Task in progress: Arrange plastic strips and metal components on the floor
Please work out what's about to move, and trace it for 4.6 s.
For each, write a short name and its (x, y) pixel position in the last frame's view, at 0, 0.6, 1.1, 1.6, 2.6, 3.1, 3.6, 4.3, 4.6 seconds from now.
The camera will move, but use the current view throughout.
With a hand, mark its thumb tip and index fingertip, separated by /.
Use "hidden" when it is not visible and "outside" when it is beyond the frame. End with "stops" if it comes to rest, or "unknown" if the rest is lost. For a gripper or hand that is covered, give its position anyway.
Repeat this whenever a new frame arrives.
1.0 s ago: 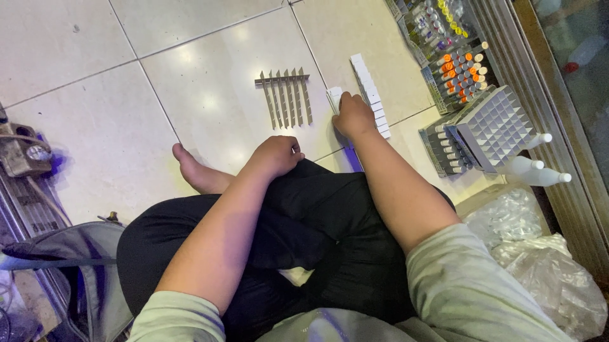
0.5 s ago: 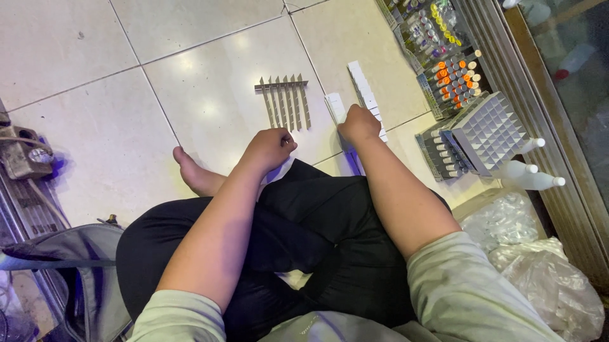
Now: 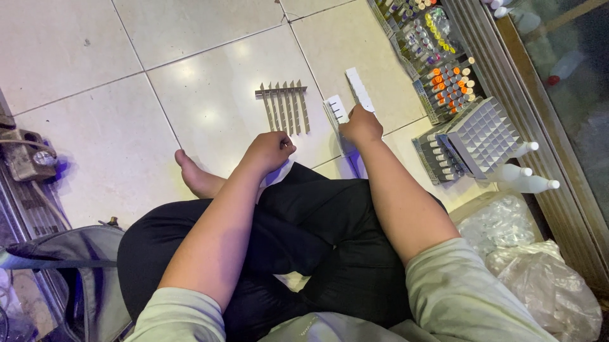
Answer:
white slotted divider strip: (341, 116) (310, 116) (297, 136) (299, 131) (283, 88) (286, 92) stops
left hand: (291, 148)/(289, 147) (299, 127)/(295, 123) (291, 137)/(290, 133) (286, 135)/(287, 131) (257, 98)/(258, 91) (261, 102)/(262, 96) stops
right hand: (343, 129)/(352, 122) (321, 119)/(314, 120) (313, 117)/(314, 108) (309, 128)/(308, 122) (309, 88)/(306, 82) (312, 91)/(309, 87) stops

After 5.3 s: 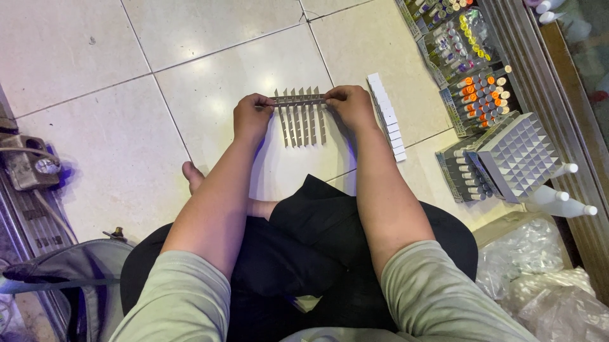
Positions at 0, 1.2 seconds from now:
right hand: (329, 101)/(325, 98) (359, 57)/(359, 50)

